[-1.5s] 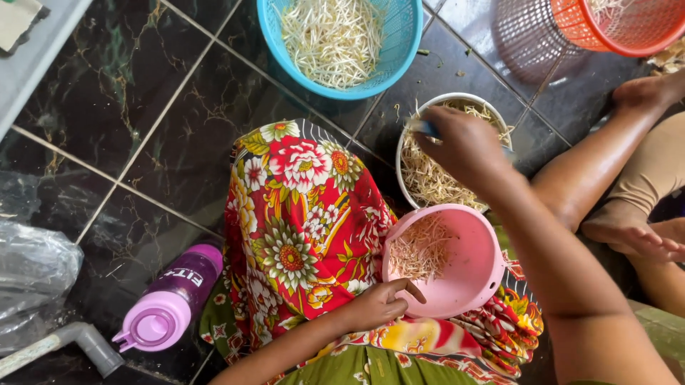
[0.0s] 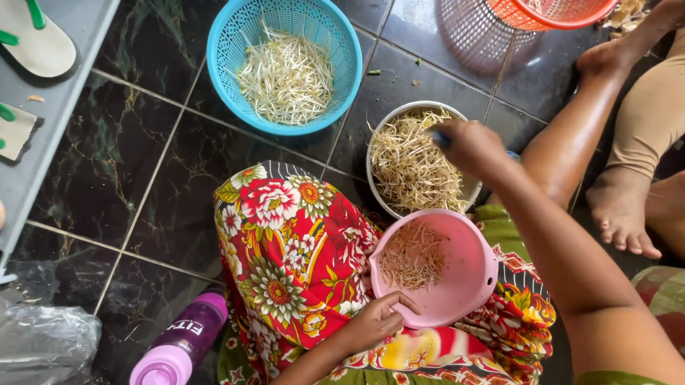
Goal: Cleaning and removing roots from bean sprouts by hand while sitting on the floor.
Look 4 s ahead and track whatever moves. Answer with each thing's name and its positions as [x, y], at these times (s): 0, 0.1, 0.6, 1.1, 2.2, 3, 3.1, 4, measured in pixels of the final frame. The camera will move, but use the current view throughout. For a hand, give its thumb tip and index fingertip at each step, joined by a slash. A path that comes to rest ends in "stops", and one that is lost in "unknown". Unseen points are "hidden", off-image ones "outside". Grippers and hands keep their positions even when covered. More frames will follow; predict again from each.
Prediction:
small knife with blue and black handle: [460, 142] [474, 131] [435, 118] [486, 147] [424, 131] [412, 114] [433, 117] [486, 144]
left hand: [399, 319]/[416, 313] [398, 317]/[415, 311] [390, 314]/[407, 308] [389, 313]/[407, 306] [382, 312]/[399, 307] [385, 312]/[402, 307] [385, 314]/[402, 308] [378, 316]/[396, 308]
right hand: [439, 142]/[432, 133] [453, 128]/[450, 119] [398, 123]/[410, 119] [458, 158]/[463, 154] [399, 126]/[385, 117] [388, 116]/[390, 110] [414, 125]/[413, 114] [461, 147]/[470, 150]

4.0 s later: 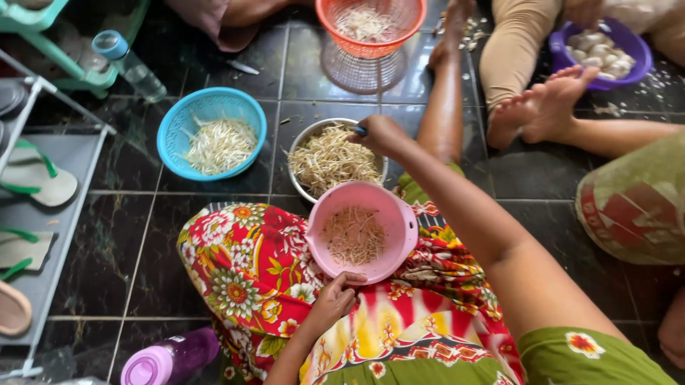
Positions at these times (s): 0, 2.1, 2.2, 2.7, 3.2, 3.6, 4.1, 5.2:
small knife with blue and black handle: [366, 134] [368, 245] [384, 245] [382, 274] [408, 280] [404, 260] [410, 272] [421, 255]
small bunch of bean sprouts: hidden [310, 270] [312, 274] [337, 295] [352, 288] [356, 280] [356, 287] [350, 291]
left hand: [352, 293]/[365, 281] [313, 295]/[317, 282] [313, 278]/[316, 282] [337, 295]/[340, 297] [347, 293]/[350, 299] [353, 289]/[356, 299] [353, 285]/[357, 292] [353, 284]/[354, 291]
right hand: [351, 142]/[361, 142] [357, 255]/[349, 238] [364, 256]/[362, 241] [374, 283]/[368, 274] [390, 254]/[364, 263] [380, 273]/[376, 268] [378, 276]/[376, 270] [403, 218]/[388, 228]

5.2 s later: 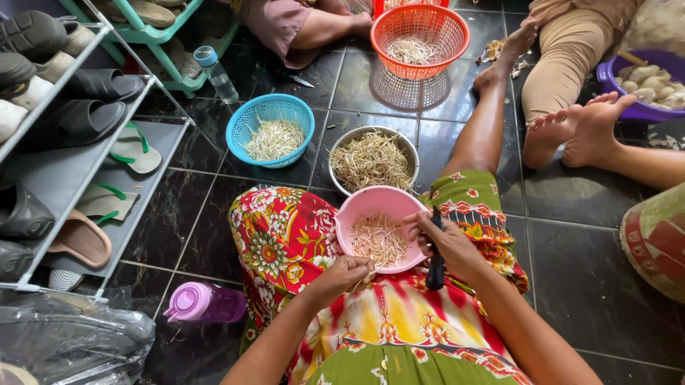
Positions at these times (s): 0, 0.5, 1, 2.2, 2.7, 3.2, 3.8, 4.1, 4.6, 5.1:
small knife with blue and black handle: [436, 251] [434, 272] [435, 278] [414, 229] [394, 265] [347, 166] [406, 166] [397, 173] [390, 175] [386, 156]
left hand: [369, 273]/[369, 280] [367, 270]/[369, 277] [369, 273]/[372, 280] [369, 273]/[368, 282] [366, 266]/[363, 281] [363, 264]/[360, 276] [355, 268]/[353, 272] [353, 268]/[351, 274] [355, 272]/[354, 276] [357, 274]/[357, 279]
right hand: [419, 213]/[406, 225] [411, 240]/[389, 238] [409, 257]/[396, 260] [404, 233]/[406, 227] [371, 273]/[365, 271] [331, 179]/[335, 171] [399, 172]/[401, 172] [393, 178]/[392, 178] [385, 184]/[383, 181] [382, 163]/[381, 163]

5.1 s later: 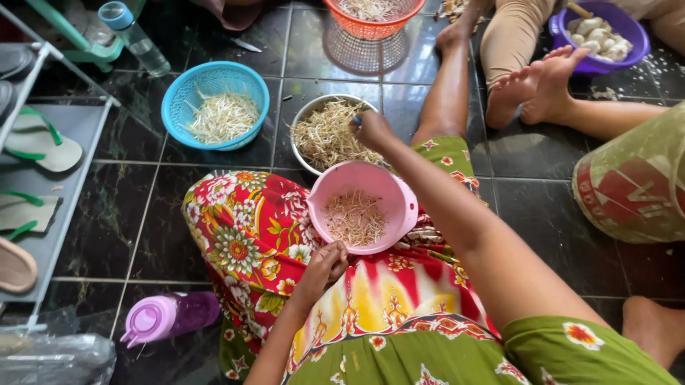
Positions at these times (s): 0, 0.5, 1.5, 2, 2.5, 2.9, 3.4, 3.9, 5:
small knife with blue and black handle: [358, 123] [380, 108] [371, 113] [371, 136] [358, 139] [358, 121] [362, 112] [385, 157] [391, 200]
left hand: [344, 253]/[344, 259] [345, 252]/[346, 257] [348, 248]/[349, 253] [352, 249]/[355, 254] [350, 249]/[355, 255] [350, 248]/[353, 256] [350, 249]/[353, 256] [353, 248]/[358, 255] [364, 246]/[365, 253]
right hand: [353, 131]/[352, 130] [359, 112]/[352, 104] [354, 119]/[354, 116] [366, 144]/[362, 142] [358, 144]/[356, 142] [355, 129]/[348, 129] [348, 121]/[345, 119] [352, 152]/[350, 146] [382, 213]/[374, 209]

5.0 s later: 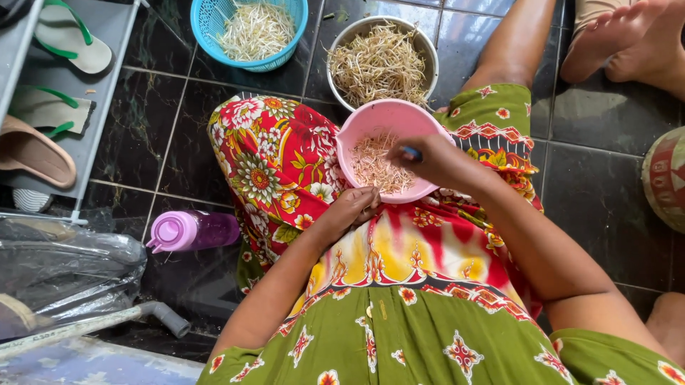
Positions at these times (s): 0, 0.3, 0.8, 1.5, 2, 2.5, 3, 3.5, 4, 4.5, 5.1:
small knife with blue and black handle: [413, 154] [426, 146] [415, 209] [419, 213] [422, 157] [389, 182] [404, 112] [413, 66] [388, 38] [376, 65] [375, 65]
left hand: [376, 199]/[375, 206] [372, 197]/[372, 204] [372, 198]/[374, 204] [375, 200]/[375, 208] [370, 198]/[371, 205] [369, 195]/[373, 202] [363, 203]/[364, 213] stops
right hand: [400, 166]/[392, 161] [408, 154]/[403, 150] [395, 182]/[382, 183] [392, 186]/[386, 187] [406, 166]/[401, 151] [370, 200]/[370, 192] [265, 28]/[260, 2] [414, 80]/[418, 77] [375, 58]/[377, 48] [371, 75]/[373, 72] [372, 67]/[376, 74]

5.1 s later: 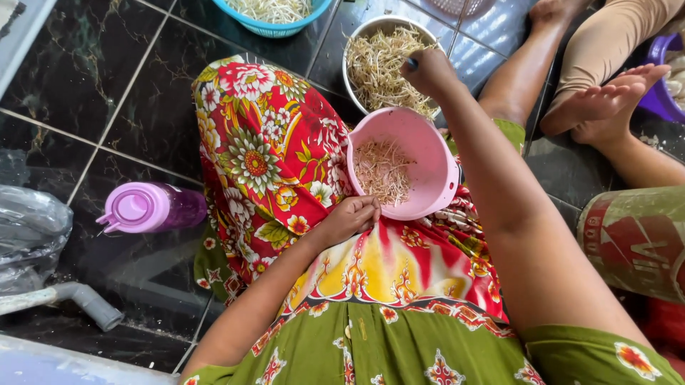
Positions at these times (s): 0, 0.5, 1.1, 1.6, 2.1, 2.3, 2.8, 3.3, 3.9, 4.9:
small knife with blue and black handle: [412, 64] [415, 60] [386, 50] [460, 54] [394, 31] [402, 51] [445, 50] [449, 75] [440, 68] [459, 73]
right hand: [408, 65]/[409, 74] [414, 70]/[414, 77] [374, 64]/[380, 64] [426, 42]/[430, 45] [386, 34]/[387, 30] [376, 49]/[370, 39] [411, 34]/[412, 34] [440, 83]/[442, 82] [428, 65]/[431, 66] [427, 68]/[433, 61]

